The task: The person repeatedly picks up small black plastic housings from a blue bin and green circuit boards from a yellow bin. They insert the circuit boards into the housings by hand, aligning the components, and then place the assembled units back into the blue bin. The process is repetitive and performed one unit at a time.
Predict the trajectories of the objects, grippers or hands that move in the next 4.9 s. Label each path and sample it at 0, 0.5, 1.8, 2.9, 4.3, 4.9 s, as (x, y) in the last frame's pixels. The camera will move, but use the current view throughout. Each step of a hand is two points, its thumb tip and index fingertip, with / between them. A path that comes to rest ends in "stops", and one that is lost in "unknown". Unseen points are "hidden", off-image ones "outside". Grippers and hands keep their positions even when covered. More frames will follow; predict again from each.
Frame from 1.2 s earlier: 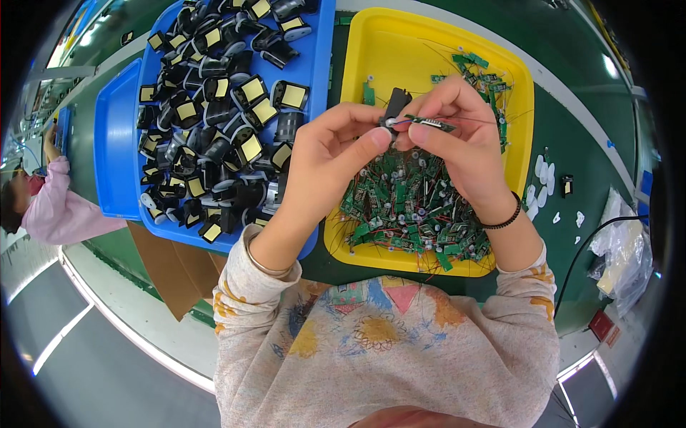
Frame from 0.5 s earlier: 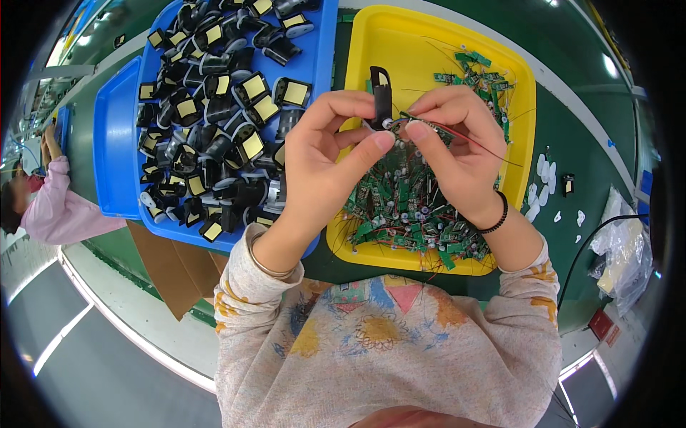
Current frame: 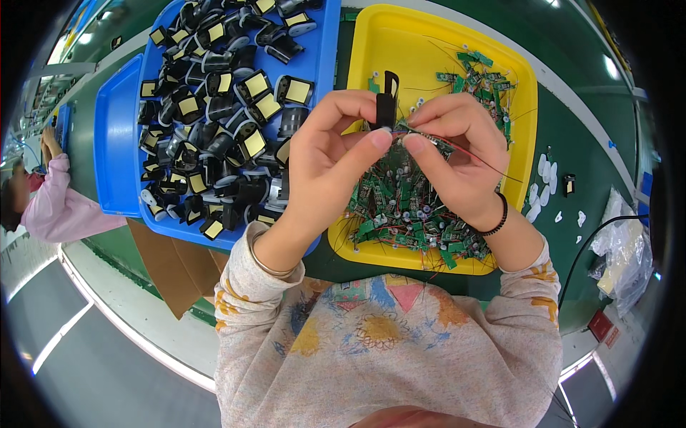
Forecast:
black plastic housing with grey cap: (387, 102) (388, 117) (374, 119) (388, 112) outside outside
green circuit board with wires: (414, 132) (408, 153) (401, 127) (389, 136) hidden hidden
black plastic housing with grey cap: (295, 90) (295, 90) (295, 90) (295, 90) (306, 63) (351, 65)
left hand: (388, 138)/(382, 114) (376, 146)/(378, 123) (374, 125)/(359, 85) (388, 145)/(381, 96) (316, 92)/(299, 75) (356, 93)/(338, 74)
right hand: (407, 141)/(424, 132) (393, 159)/(407, 146) (412, 139)/(405, 125) (402, 148)/(405, 141) (388, 87)/(394, 79) (361, 102)/(374, 91)

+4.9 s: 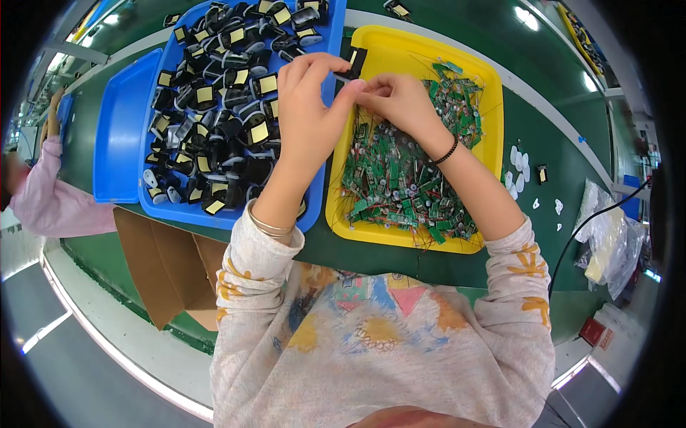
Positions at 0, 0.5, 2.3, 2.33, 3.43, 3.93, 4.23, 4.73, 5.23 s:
black plastic housing with grey cap: (354, 63) (347, 64) (343, 71) (340, 73) (396, 94) (398, 100) (398, 100) (377, 105) (388, 109)
green circuit board with wires: hidden hidden (359, 76) (364, 67) (416, 122) (394, 130) (401, 132) (398, 125) (407, 110)
left hand: (356, 87)/(343, 71) (349, 83)/(335, 67) (341, 101)/(328, 85) (337, 100)/(324, 85) (391, 131)/(387, 105) (382, 125)/(385, 111) (383, 126)/(384, 111) (373, 112)/(364, 86) (390, 132)/(375, 96)
right hand: (356, 103)/(366, 96) (355, 107)/(371, 96) (360, 89)/(362, 87) (366, 77)/(367, 79) (402, 127)/(414, 128) (387, 143)/(398, 134) (392, 145)/(398, 131) (402, 136)/(403, 129) (409, 120)/(412, 115)

